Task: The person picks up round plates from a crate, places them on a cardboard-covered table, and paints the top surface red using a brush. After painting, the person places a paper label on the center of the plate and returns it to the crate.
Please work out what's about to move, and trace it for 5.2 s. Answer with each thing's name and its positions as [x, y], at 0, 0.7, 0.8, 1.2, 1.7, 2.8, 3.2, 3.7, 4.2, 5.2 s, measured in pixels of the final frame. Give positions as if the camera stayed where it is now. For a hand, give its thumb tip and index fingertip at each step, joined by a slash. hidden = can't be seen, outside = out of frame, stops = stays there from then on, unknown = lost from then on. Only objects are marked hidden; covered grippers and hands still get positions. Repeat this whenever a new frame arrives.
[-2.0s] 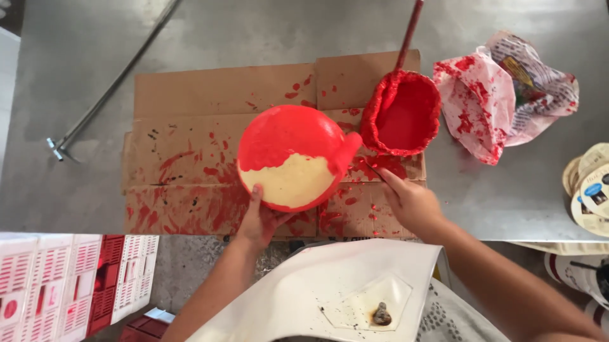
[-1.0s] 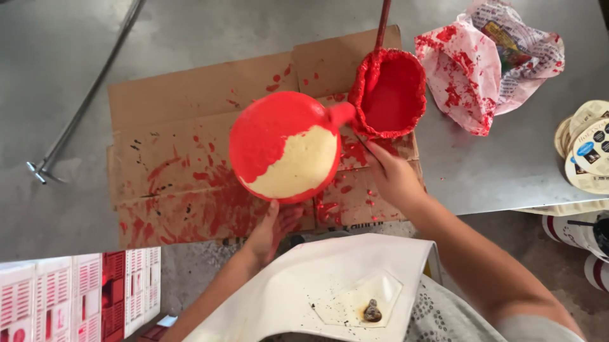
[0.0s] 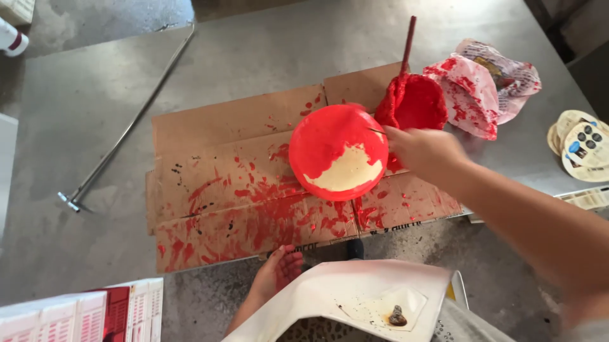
small paint roller with black handle: [356, 123] [357, 108] [371, 116] [360, 108] [364, 131] [356, 153] [353, 159] [345, 139] [388, 157] [390, 144]
left hand: [281, 248]/[292, 249] [292, 233]/[299, 234] [294, 230]/[301, 229] [293, 229]/[300, 230] [289, 236]/[298, 235] [291, 235]/[298, 236] [290, 236]/[298, 237] [304, 225]/[307, 213] [277, 124]/[287, 131] [262, 186]/[285, 185]
right hand: [429, 148]/[394, 142] [404, 140]/[396, 118] [426, 155]/[409, 131] [404, 142]/[395, 119] [435, 148]/[407, 131] [398, 186]/[384, 181] [396, 190]/[384, 186] [390, 167]/[383, 146] [409, 198]/[407, 179] [439, 170]/[423, 158]

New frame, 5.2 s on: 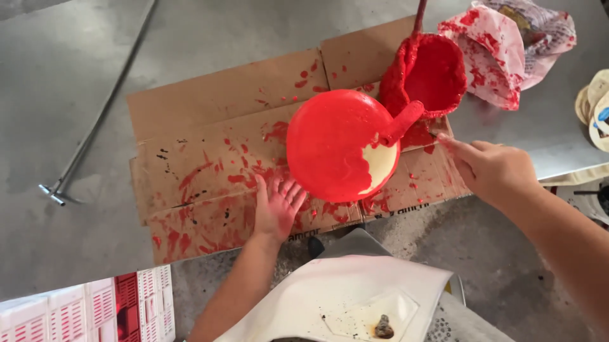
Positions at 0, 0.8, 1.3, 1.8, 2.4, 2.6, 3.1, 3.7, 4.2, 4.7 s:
small paint roller with black handle: [402, 123] [401, 117] [396, 181] [296, 177] [422, 167] [353, 151] [390, 151] [395, 170] [393, 181] [327, 134]
left hand: [256, 178]/[282, 170] [268, 211]/[292, 214] [267, 226]/[288, 228] [258, 246]/[277, 245] [287, 247]/[301, 244] [301, 241]/[314, 238] [305, 243]/[317, 239] [302, 248]/[314, 244] [299, 247]/[312, 244] [294, 244]/[307, 241]
right hand: [457, 154]/[440, 141] [430, 164]/[424, 148] [418, 230]/[413, 216] [331, 210]/[326, 204] [478, 204]/[467, 193] [412, 180]/[397, 158] [452, 158]/[437, 151] [454, 181]/[440, 176] [470, 191]/[441, 181] [385, 140]/[371, 130]

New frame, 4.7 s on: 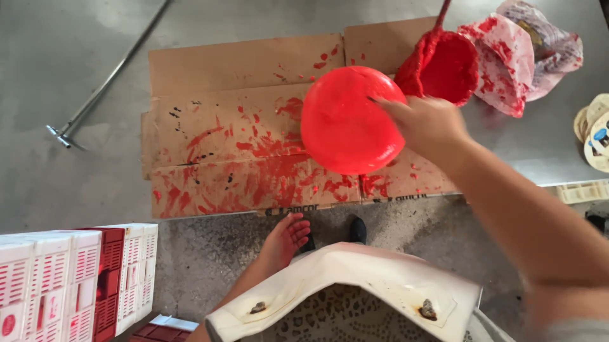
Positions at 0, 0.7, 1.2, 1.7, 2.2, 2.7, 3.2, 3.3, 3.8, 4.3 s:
small paint roller with black handle: [341, 101] [381, 88] [339, 161] [352, 159] [329, 117] [414, 135] [379, 86] [404, 111] [412, 143] [495, 70]
left hand: [290, 216]/[302, 216] [272, 219]/[283, 220] [270, 216]/[282, 218] [263, 223]/[275, 224] [260, 223]/[272, 223] [266, 209]/[279, 210] [312, 185]/[320, 176] [304, 175]/[314, 171] [292, 168]/[318, 167] [294, 159]/[316, 156]
right hand: [394, 113]/[382, 102] [422, 121]/[417, 110] [384, 194]/[377, 189] [410, 183]/[397, 174] [385, 119]/[373, 112] [459, 174]/[457, 161] [421, 121]/[418, 113] [440, 152]/[430, 135] [450, 167]/[445, 164] [503, 121]/[507, 109]

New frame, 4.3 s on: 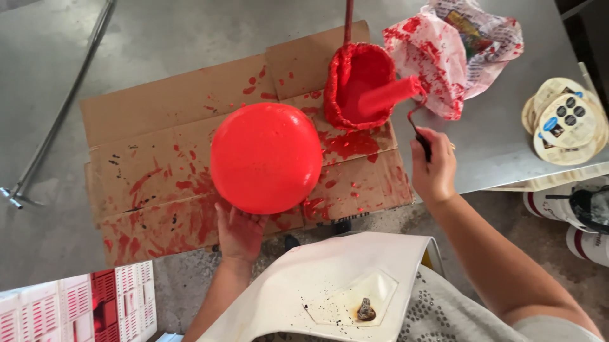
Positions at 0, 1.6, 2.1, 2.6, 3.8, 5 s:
small paint roller with black handle: [392, 95] [368, 121] [368, 121] [368, 121] [374, 97] [304, 87]
round printed paper label: [567, 122] [561, 122] [467, 147] [256, 202] [221, 234] [218, 243]
left hand: [215, 204]/[243, 194] [245, 228]/[266, 220] [239, 234]/[258, 225] [246, 242]/[226, 185] [219, 251]/[194, 230] [219, 259]/[194, 243]
right hand: [417, 142]/[419, 129] [545, 129]/[558, 135] unknown

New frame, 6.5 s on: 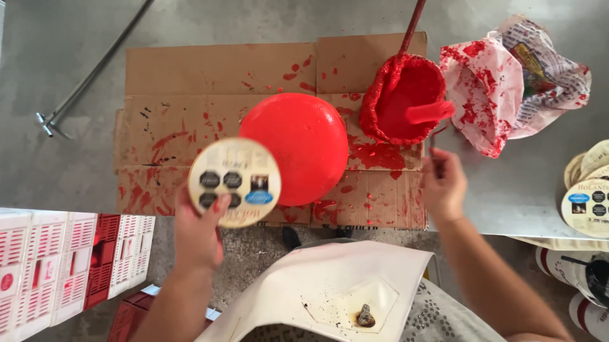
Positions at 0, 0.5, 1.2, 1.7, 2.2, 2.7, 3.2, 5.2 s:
red-coated cheese wheel: [293, 148] [293, 148] [293, 148] [293, 148] [293, 148] [293, 148] [293, 148] [168, 173]
small paint roller with black handle: [430, 113] [406, 132] [405, 132] [390, 196] [390, 196] [390, 196] [390, 196] hidden
round printed paper label: [234, 182] [286, 140] [287, 141] [279, 146] [282, 143] [285, 143] [285, 143] [166, 173]
left hand: [227, 199]/[203, 177] [277, 144]/[252, 118] [293, 160]/[300, 121] [271, 145]/[256, 102] [219, 226]/[196, 209] [216, 235]/[198, 221] [207, 227]/[188, 210] [110, 195]/[133, 198]
right hand: [427, 158]/[432, 152] [403, 171]/[410, 163] [400, 178]/[410, 165] [395, 155]/[393, 146] [255, 161]/[253, 148] [309, 115]/[303, 108] [266, 127]/[257, 115] unknown

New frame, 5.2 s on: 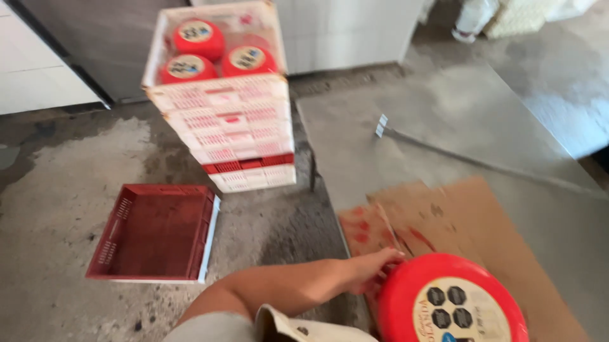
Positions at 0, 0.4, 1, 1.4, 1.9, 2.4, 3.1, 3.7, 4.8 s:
red-coated cheese wheel: [453, 312] [292, 167] [243, 50] [250, 42] [257, 52] [252, 44] stops
round printed paper label: [461, 317] [293, 159] [240, 39] [247, 31] [253, 38] [246, 29] [247, 29] [247, 29] hidden
left hand: [403, 255]/[402, 271] [242, 130]/[251, 141] [197, 21]/[209, 40] [220, 10]/[225, 28] [233, 4]/[231, 25] outside/[225, 8] [99, 95]/[90, 100] [189, 202]/[182, 204] [116, 230]/[114, 232]

